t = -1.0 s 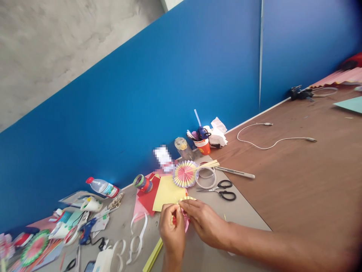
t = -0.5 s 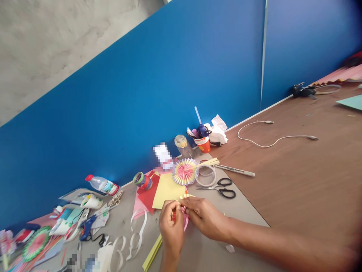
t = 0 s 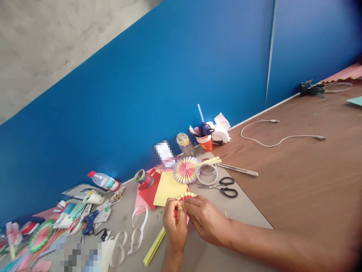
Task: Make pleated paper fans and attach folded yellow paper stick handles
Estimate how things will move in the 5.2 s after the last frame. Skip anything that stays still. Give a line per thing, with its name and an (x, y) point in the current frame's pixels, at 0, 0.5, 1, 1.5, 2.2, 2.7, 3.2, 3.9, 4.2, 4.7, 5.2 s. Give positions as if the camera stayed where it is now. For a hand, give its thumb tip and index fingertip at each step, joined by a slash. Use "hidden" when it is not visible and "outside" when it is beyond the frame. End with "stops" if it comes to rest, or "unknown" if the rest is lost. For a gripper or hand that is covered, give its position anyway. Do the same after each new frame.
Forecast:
right hand: (189, 211)/(187, 219) (193, 208)/(197, 215) (193, 208)/(192, 216) (190, 207)/(194, 218) (190, 210)/(188, 220) (190, 212)/(186, 219) (191, 208)/(192, 218) (190, 210)/(191, 219) (191, 209)/(195, 219) (191, 210)/(195, 217) (189, 208)/(190, 219)

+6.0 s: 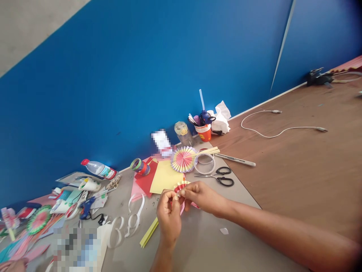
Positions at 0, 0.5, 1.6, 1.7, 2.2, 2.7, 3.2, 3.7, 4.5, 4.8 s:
right hand: (181, 194)/(181, 205) (182, 191)/(183, 199) (185, 193)/(186, 200) (186, 193)/(186, 199) (186, 190)/(185, 195) (185, 195)/(183, 200) (188, 192)/(187, 197) (185, 191)/(182, 197) (184, 193)/(179, 199) (184, 193)/(178, 197)

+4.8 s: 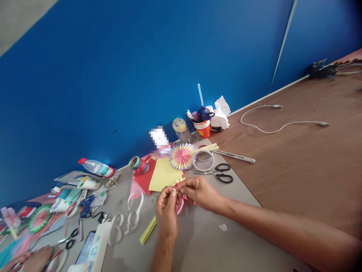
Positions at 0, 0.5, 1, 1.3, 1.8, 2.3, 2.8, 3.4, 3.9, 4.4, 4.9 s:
pink, red and yellow pleated fan: (182, 196) (182, 196) (182, 196) (182, 196) (182, 196) (182, 196) (182, 196) (182, 196) (178, 196) (173, 202) (181, 194)
white tape backing strip: (175, 190) (174, 190) (178, 190) (179, 191) (176, 191) (172, 189) (169, 189) (173, 241) outside stops
clear adhesive tape strip: hidden hidden hidden hidden (180, 186) (179, 184) (180, 181) (177, 184) (181, 197) (167, 198) (169, 203)
left hand: (175, 190)/(175, 192) (173, 190)/(174, 192) (177, 193)/(178, 196) (178, 193)/(179, 197) (172, 190)/(172, 191) (169, 189)/(169, 192) (167, 188)/(166, 191) (167, 237)/(166, 246) (177, 222)/(176, 213) (168, 210)/(171, 211) (175, 208)/(178, 209)
right hand: (183, 191)/(176, 195) (181, 191)/(177, 193) (184, 192)/(182, 199) (186, 192)/(185, 196) (182, 189)/(183, 190) (186, 185)/(183, 184) (192, 177)/(187, 174) (189, 187)/(182, 181) (189, 193)/(185, 193) (189, 211)/(176, 197) (181, 211)/(172, 201)

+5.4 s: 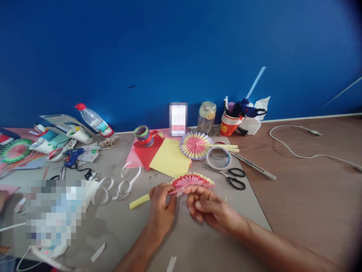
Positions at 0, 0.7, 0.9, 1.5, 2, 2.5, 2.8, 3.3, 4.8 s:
left hand: (173, 192)/(175, 192) (171, 190)/(172, 189) (171, 190)/(172, 190) (171, 191)/(173, 191) (172, 192)/(174, 191) (172, 191)/(173, 191) (172, 192)/(173, 191) (173, 190)/(172, 194) (181, 196)/(182, 201)
right hand: (195, 203)/(185, 192) (196, 202)/(186, 190) (195, 202)/(186, 190) (190, 199)/(185, 189) (188, 199)/(183, 189) (189, 198)/(184, 189) (189, 198)/(184, 188) (189, 197)/(183, 191) (188, 186)/(192, 197)

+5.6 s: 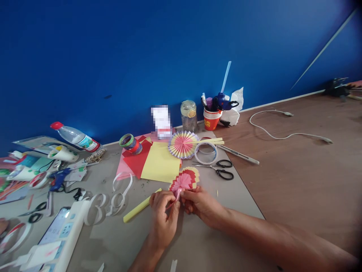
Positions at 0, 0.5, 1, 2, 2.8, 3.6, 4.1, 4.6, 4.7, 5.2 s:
pink, red and yellow pleated fan: (184, 183) (185, 183) (187, 184) (186, 172) (184, 175) (183, 183) (183, 181) (182, 178) (182, 178) (183, 175)
folded yellow paper stick: (140, 207) (140, 207) (140, 207) (152, 198) (148, 192) (153, 215) (163, 205) (173, 199) (173, 197) (171, 190)
left hand: (175, 200)/(177, 203) (174, 199)/(176, 202) (175, 200)/(178, 204) (146, 199)/(149, 195) (146, 198)/(147, 192) (154, 200)/(159, 193) (164, 209)/(162, 195) (173, 202)/(176, 202) (173, 199)/(176, 199) (173, 190)/(175, 192)
right hand: (179, 193)/(184, 198) (184, 191)/(187, 194) (193, 169)/(189, 175) (195, 168)/(192, 162) (194, 170)/(191, 163) (191, 177)/(184, 165) (190, 175)/(185, 165) (191, 173)/(188, 165) (191, 172)/(188, 164) (191, 170)/(190, 161)

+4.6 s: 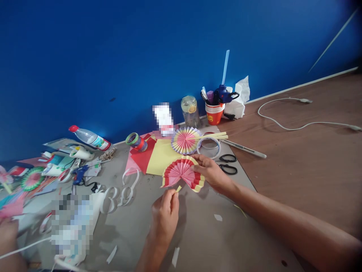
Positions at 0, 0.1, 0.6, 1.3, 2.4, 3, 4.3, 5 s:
folded yellow paper stick: (176, 193) (176, 190) (174, 184) (177, 187) (172, 208) (169, 213) (178, 211) (178, 211)
white double-sided tape roll: (209, 147) (209, 147) (209, 147) (209, 147) (209, 147) (209, 147) (196, 151) (194, 164)
left hand: (174, 195)/(177, 195) (174, 192)/(178, 193) (174, 184)/(177, 186) (175, 190)/(177, 188) (190, 208)/(190, 208) (185, 207)/(185, 198) (173, 183)/(177, 177) (173, 183)/(177, 180)
right hand: (190, 168)/(188, 160) (191, 167)/(189, 160) (191, 165)/(190, 157) (194, 164)/(193, 155) (200, 169)/(195, 162) (219, 138)/(212, 137) (195, 162)/(197, 165) (212, 146)/(210, 148)

